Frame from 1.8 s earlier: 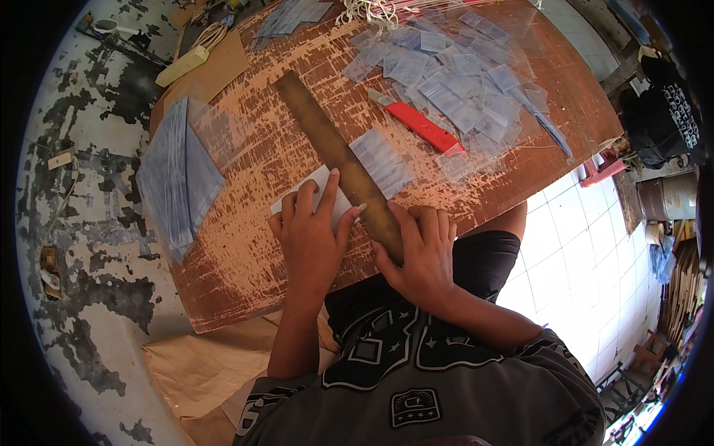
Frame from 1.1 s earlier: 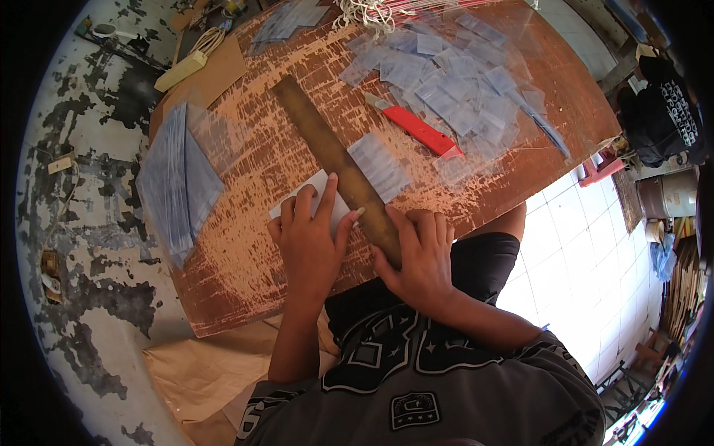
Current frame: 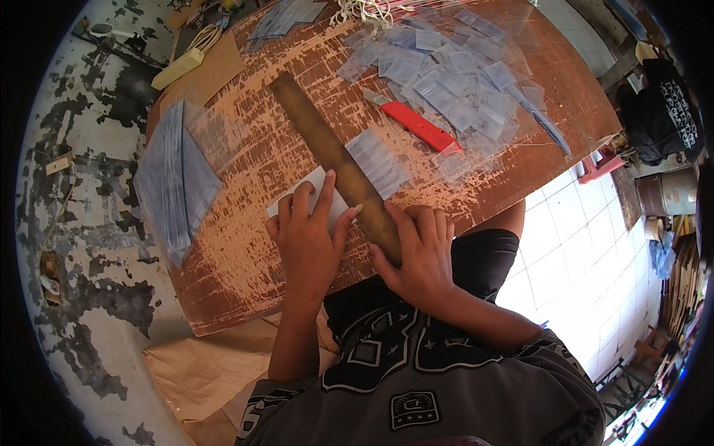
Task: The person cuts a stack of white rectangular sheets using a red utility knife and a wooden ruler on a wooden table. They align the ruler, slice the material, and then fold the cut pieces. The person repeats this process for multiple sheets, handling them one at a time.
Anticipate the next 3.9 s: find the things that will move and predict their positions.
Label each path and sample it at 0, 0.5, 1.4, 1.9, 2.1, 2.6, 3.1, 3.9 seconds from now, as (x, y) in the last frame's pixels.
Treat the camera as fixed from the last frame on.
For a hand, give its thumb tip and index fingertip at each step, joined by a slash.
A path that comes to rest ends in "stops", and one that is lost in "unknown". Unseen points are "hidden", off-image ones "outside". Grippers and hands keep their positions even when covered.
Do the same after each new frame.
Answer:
left hand: (355, 212)/(330, 175) (353, 211)/(331, 175) (356, 212)/(331, 173) (326, 201)/(314, 169) (280, 204)/(277, 188) (273, 225)/(271, 222) (287, 228)/(280, 228) (297, 254)/(287, 238)
right hand: (379, 248)/(391, 202) (378, 247)/(391, 202) (383, 245)/(397, 194) (420, 206)/(416, 175) (433, 197)/(430, 169) (428, 192)/(428, 169) (427, 192)/(426, 170) (426, 190)/(419, 172)

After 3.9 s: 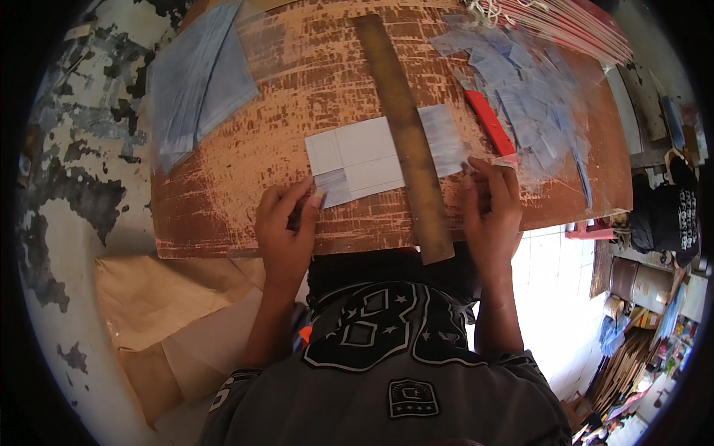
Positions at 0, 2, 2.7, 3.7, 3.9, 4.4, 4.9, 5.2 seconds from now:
left hand: (316, 200)/(311, 179) (316, 195)/(304, 172) (364, 273)/(372, 252) (399, 356)/(431, 329) (400, 351)/(433, 330) (421, 304)/(421, 297) (409, 158)/(404, 130) (409, 163)/(403, 134)
right hand: (471, 185)/(472, 166) (464, 188)/(469, 164) (465, 187)/(470, 165) (467, 187)/(473, 163) (465, 188)/(474, 160) (504, 155)/(518, 129) (482, 138)/(491, 111) (488, 135)/(491, 109)

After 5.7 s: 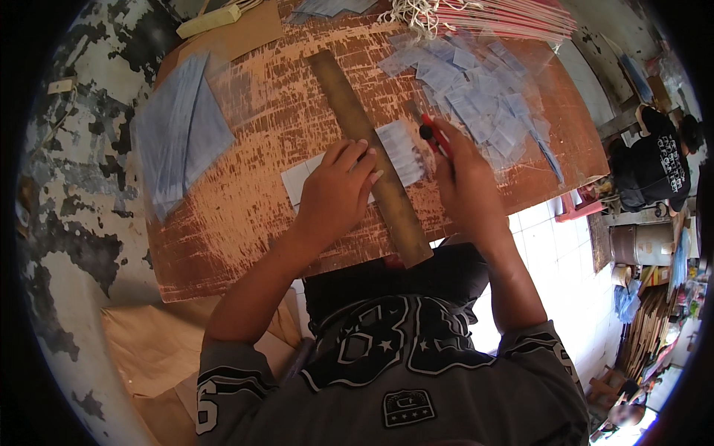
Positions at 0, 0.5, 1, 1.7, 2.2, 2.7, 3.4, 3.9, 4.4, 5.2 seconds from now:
red utility knife: (436, 135) (400, 152) (394, 154) (425, 220) (402, 152) (395, 154) (426, 219) (405, 151) (394, 152) (430, 221)
right hand: (440, 155)/(439, 122) (408, 179)/(407, 140) (410, 177)/(400, 144) (441, 253)/(436, 210) (418, 174)/(410, 138) (407, 180)/(401, 142) (443, 253)/(436, 209) (422, 175)/(415, 140) (409, 177)/(400, 142) (451, 250)/(442, 209)

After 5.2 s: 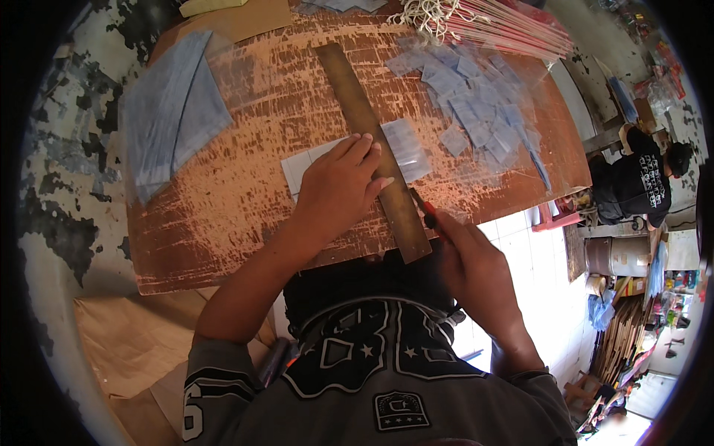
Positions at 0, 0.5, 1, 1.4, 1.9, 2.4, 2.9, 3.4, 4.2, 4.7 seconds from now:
red utility knife: (432, 217) (403, 143) (403, 158) (432, 219) (405, 143) (398, 146) (420, 199) (433, 165) (444, 136) (442, 122)
right hand: (449, 248)/(443, 207) (413, 167)/(410, 133) (415, 191)/(409, 152) (450, 251)/(444, 218) (420, 167)/(414, 135) (414, 174)/(407, 142) (437, 236)/(430, 201) (447, 191)/(442, 155) (436, 153)/(444, 129) (440, 140)/(439, 123)

